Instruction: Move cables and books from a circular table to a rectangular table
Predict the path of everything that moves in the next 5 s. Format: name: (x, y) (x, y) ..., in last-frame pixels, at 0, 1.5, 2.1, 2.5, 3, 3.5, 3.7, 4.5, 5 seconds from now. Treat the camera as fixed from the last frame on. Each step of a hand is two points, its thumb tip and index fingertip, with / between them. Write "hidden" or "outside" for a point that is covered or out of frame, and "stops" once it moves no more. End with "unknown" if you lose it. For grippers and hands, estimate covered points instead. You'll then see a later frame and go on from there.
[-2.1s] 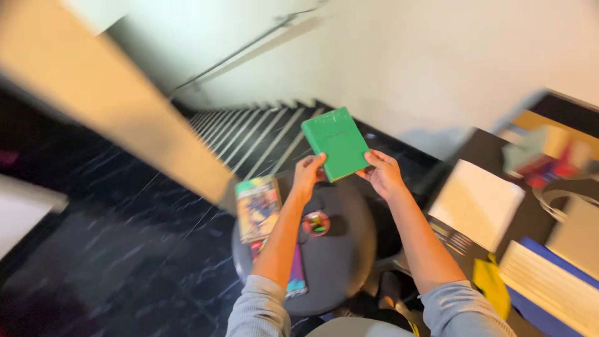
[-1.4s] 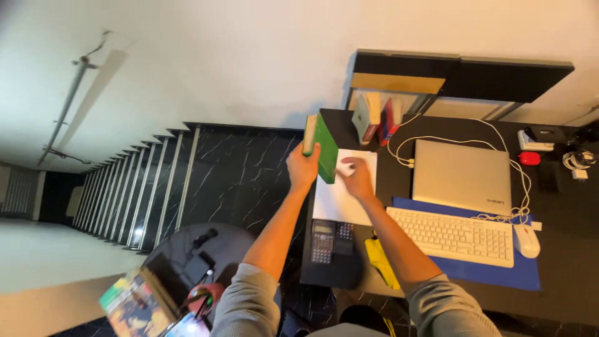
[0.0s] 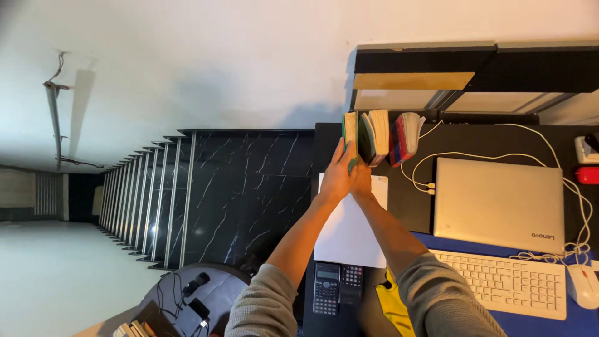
green hardcover book: (350, 139) (337, 187) stops
orange and green Buda Blues book: (126, 330) (126, 330) (126, 330) (126, 330) outside outside outside outside outside
left hand: (355, 168)/(352, 142) outside outside outside outside outside outside outside outside
right hand: (346, 166)/(351, 155) outside outside outside outside outside outside outside outside

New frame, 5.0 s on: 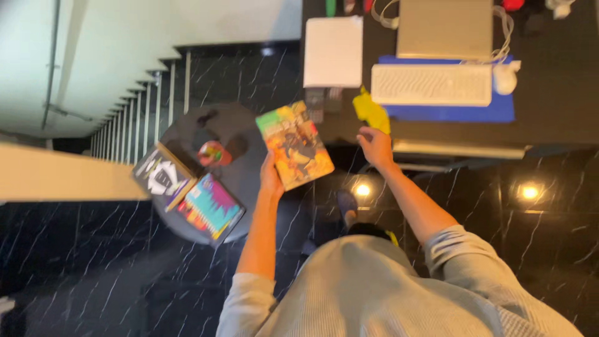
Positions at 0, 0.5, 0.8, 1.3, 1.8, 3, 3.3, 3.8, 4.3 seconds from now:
orange and green Buda Blues book: (294, 145) (303, 123) (303, 122) (302, 115) (294, 107) (292, 88) (323, 97) (330, 93) (309, 92)
yellow cleaning cloth: (372, 112) (363, 111) (355, 103) (280, 82) (275, 74) (303, 87) (319, 53) (339, 50) (330, 121)
left hand: (275, 148)/(281, 144) (286, 126)/(290, 124) (284, 124)/(290, 122) (274, 112)/(285, 106) (254, 111)/(279, 108) (262, 93)/(272, 84) (291, 98)/(300, 92) (295, 96)/(306, 89) (277, 95)/(290, 89)
right hand: (358, 135)/(361, 129) (362, 128)/(365, 118) (358, 98)/(364, 97) (283, 113)/(287, 106) (268, 142)/(260, 95) (288, 155)/(282, 105) (287, 111)/(292, 62) (307, 102)/(312, 54) (328, 160)/(320, 149)

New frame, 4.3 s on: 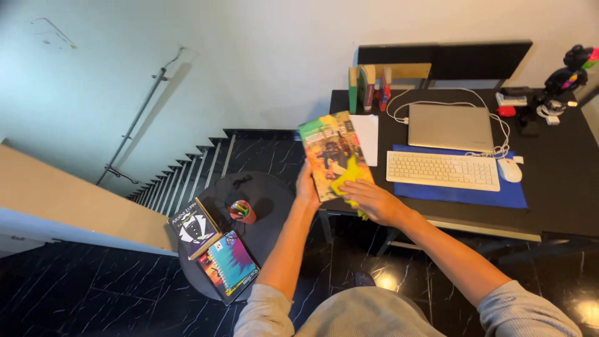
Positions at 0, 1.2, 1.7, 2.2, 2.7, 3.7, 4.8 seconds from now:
orange and green Buda Blues book: (336, 155) (361, 147) (441, 202) (560, 249) outside outside outside
yellow cleaning cloth: (352, 182) (377, 167) (377, 179) stops
left hand: (311, 154)/(321, 151) (335, 151)/(342, 149) (406, 190)/(413, 187) (519, 251)/(518, 238) (571, 206)/(564, 195) (560, 168)/(569, 158) (556, 175)/(550, 168)
right hand: (349, 209)/(342, 198) (379, 153)/(380, 152) (449, 222)/(446, 214) (566, 273)/(567, 266) outside (586, 174)/outside (557, 180)/(556, 175)

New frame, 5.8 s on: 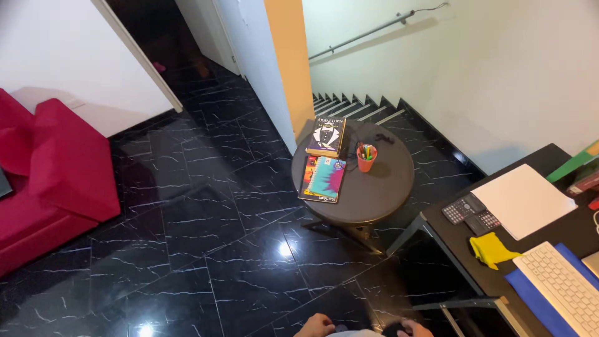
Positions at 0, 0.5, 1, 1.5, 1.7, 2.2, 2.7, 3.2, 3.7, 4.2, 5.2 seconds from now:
Arsène Lupin book with tuxedo cover: (327, 135) (327, 135) (327, 135) (327, 133) (324, 139) (322, 145) (364, 178) (379, 211) (385, 191) (386, 185) (386, 185)
left hand: (335, 327)/(334, 329) (319, 271)/(317, 275) (316, 152)/(314, 153) (315, 145)/(311, 147) (310, 145)/(309, 148) (301, 158)/(303, 157) (333, 185)/(336, 183) (357, 212)/(355, 210) (366, 199)/(357, 200) (340, 177)/(341, 179) (310, 145)/(307, 148)
right hand: (394, 331)/(401, 322) (354, 251)/(354, 246) (332, 150)/(335, 147) (328, 147)/(338, 142) (329, 146)/(340, 144) (330, 153)/(331, 154) (364, 198)/(370, 194) (385, 223)/(387, 226) (387, 208)/(393, 212) (358, 176)/(358, 176) (332, 147)/(338, 149)

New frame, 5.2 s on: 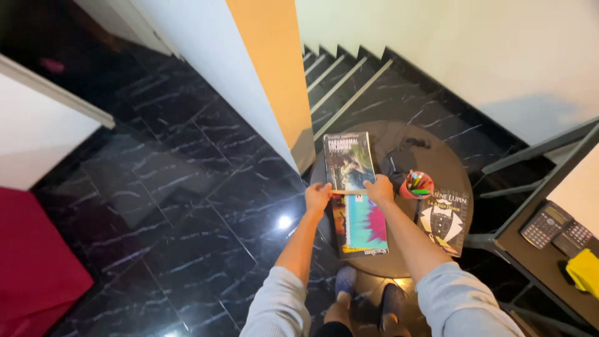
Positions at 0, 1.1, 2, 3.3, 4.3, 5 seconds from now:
yellow cleaning cloth: (585, 272) (585, 272) (588, 267) outside outside outside
dark Paranormal Colombia book: (349, 163) (591, 211) outside outside outside outside
left hand: (331, 183)/(325, 184) (533, 227)/(547, 198) outside/(597, 195) outside outside outside
right hand: (364, 182)/(370, 180) outside (587, 275)/(598, 264) outside outside outside

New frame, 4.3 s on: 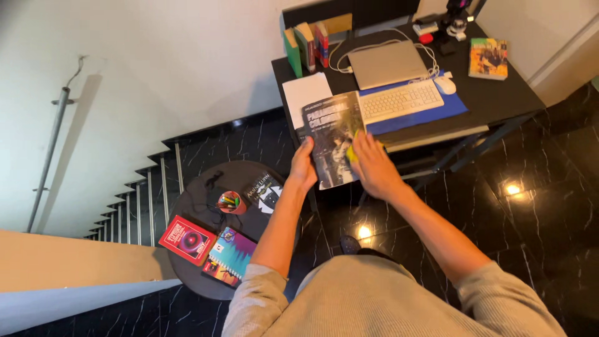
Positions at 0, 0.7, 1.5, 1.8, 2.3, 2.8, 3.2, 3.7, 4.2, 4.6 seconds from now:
yellow cleaning cloth: (356, 152) (348, 144) (343, 143) (351, 165) (355, 129) (356, 133) (351, 131) stops
dark Paranormal Colombia book: (337, 139) (350, 133) (349, 150) (342, 143) (322, 129) (316, 134) (336, 125) (389, 136) (449, 159) (501, 167)
left hand: (312, 137)/(317, 137) (325, 130)/(329, 130) (321, 141)/(324, 140) (314, 138)/(317, 137) (299, 123)/(302, 123) (295, 132)/(296, 133) (314, 124)/(314, 124) (365, 128)/(358, 129) (435, 159)/(430, 144) (487, 161)/(482, 151)
right hand: (352, 163)/(353, 138) (325, 160)/(322, 138) (324, 164)/(318, 141) (341, 185)/(331, 171) (356, 131)/(354, 122) (342, 154)/(342, 145) (357, 102)/(344, 116) (404, 138)/(406, 137) (463, 168)/(466, 164) (524, 178)/(519, 172)

